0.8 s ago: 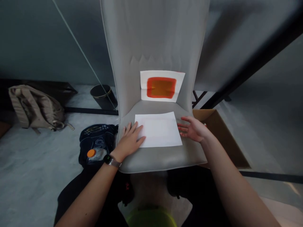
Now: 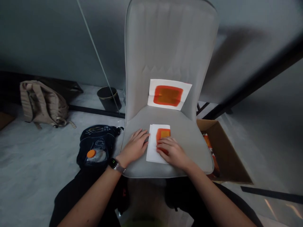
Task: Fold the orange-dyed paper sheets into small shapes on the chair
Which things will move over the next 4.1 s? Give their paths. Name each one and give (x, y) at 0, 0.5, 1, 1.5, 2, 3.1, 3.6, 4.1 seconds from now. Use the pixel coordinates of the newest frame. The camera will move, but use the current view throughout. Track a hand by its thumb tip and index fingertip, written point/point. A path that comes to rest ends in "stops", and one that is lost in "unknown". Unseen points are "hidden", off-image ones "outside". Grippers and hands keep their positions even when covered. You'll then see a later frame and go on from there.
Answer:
right hand: (158, 150)/(156, 148) (159, 153)/(155, 151) (158, 149)/(158, 137) (157, 149)/(158, 137) unknown

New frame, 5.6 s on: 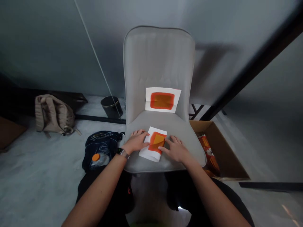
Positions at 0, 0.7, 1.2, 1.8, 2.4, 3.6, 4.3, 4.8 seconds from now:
white paper sheet with orange-dyed square: (153, 144) (154, 145) (154, 144) (153, 145) (153, 145) (156, 136) (160, 140) (157, 140)
left hand: (148, 144)/(148, 136) (156, 144)/(157, 137) (158, 145)/(159, 138) (157, 145)/(159, 138) (154, 140)/(155, 134) (150, 133)/(148, 125) (155, 132)/(160, 132) (155, 131)/(160, 131)
right hand: (158, 147)/(164, 138) (161, 146)/(164, 140) (167, 151)/(163, 146) (167, 166)/(163, 162) (163, 173)/(160, 163) (168, 129)/(169, 126) unknown

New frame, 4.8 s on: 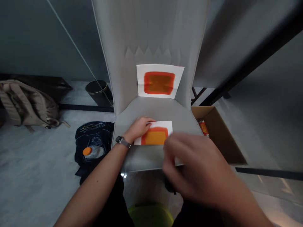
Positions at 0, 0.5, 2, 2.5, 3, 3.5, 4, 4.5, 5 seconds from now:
left hand: (152, 123)/(157, 122) (157, 138)/(157, 136) (160, 154)/(160, 137) (158, 155)/(162, 140) (157, 154)/(163, 144) (161, 154)/(163, 136) (160, 146)/(162, 133) (159, 145)/(161, 132) (161, 146)/(159, 130)
right hand: (164, 157)/(169, 164) (166, 150)/(160, 137) (160, 154)/(162, 135) (172, 142)/(167, 130) (169, 140)/(166, 142) (168, 139)/(166, 135) (169, 146)/(164, 137) (166, 151)/(165, 137) (166, 151)/(165, 138)

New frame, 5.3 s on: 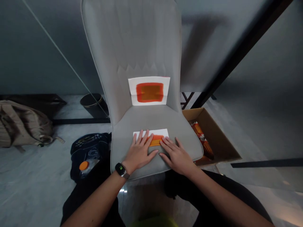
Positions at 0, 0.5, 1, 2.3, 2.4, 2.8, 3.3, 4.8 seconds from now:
left hand: (158, 151)/(153, 135) (156, 151)/(153, 135) (144, 158)/(138, 139) (137, 136)/(139, 130) (137, 134)/(138, 128) (134, 125)/(137, 125) (140, 137)/(141, 132) (140, 143)/(143, 137)
right hand: (162, 154)/(159, 142) (150, 160)/(151, 143) (163, 159)/(166, 141) (161, 133)/(159, 133) (160, 131)/(159, 132) (160, 128)/(157, 128) (161, 134)/(161, 127) (147, 162)/(144, 152)

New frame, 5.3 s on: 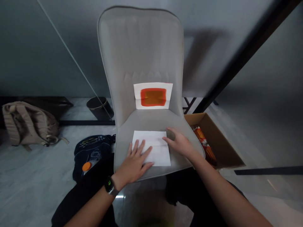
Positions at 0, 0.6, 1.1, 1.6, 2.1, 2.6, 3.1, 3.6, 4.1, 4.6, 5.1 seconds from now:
left hand: (152, 164)/(152, 148) (144, 145)/(144, 145) (145, 143)/(147, 131) (145, 143)/(148, 130) (146, 142)/(148, 135) (146, 148)/(149, 133) (148, 154)/(151, 143) (150, 156)/(151, 145) (149, 157)/(150, 144) (145, 154)/(147, 144) (136, 148)/(138, 141)
right hand: (164, 137)/(165, 129) (157, 146)/(160, 130) (160, 145)/(156, 131) (161, 144)/(157, 131) (161, 144)/(157, 131) (161, 139)/(155, 139) (162, 157)/(154, 147) (161, 155)/(154, 149) (161, 156)/(154, 150) (153, 171)/(155, 152) (132, 164)/(139, 141)

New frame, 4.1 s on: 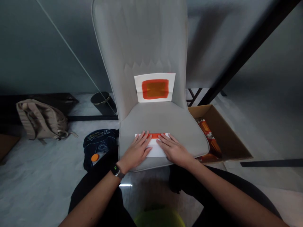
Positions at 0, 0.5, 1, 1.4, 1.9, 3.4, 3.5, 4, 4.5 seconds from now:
white paper sheet with orange-dyed square: (153, 145) (153, 145) (152, 144) (153, 144) (154, 144) (157, 138) stops
left hand: (151, 148)/(152, 136) (148, 145)/(150, 136) (139, 140)/(141, 133) (136, 136)/(135, 132) (150, 141)/(153, 135) (168, 148)/(165, 134) (171, 150)/(167, 134) (170, 147)/(164, 132) (171, 146)/(165, 131)
right hand: (164, 147)/(156, 141) (156, 161)/(158, 143) (135, 155)/(142, 133) (167, 149)/(168, 132) (167, 141)/(164, 138) (169, 130)/(170, 129) (169, 130)/(170, 130) (170, 129)/(170, 131) (172, 129)/(171, 132)

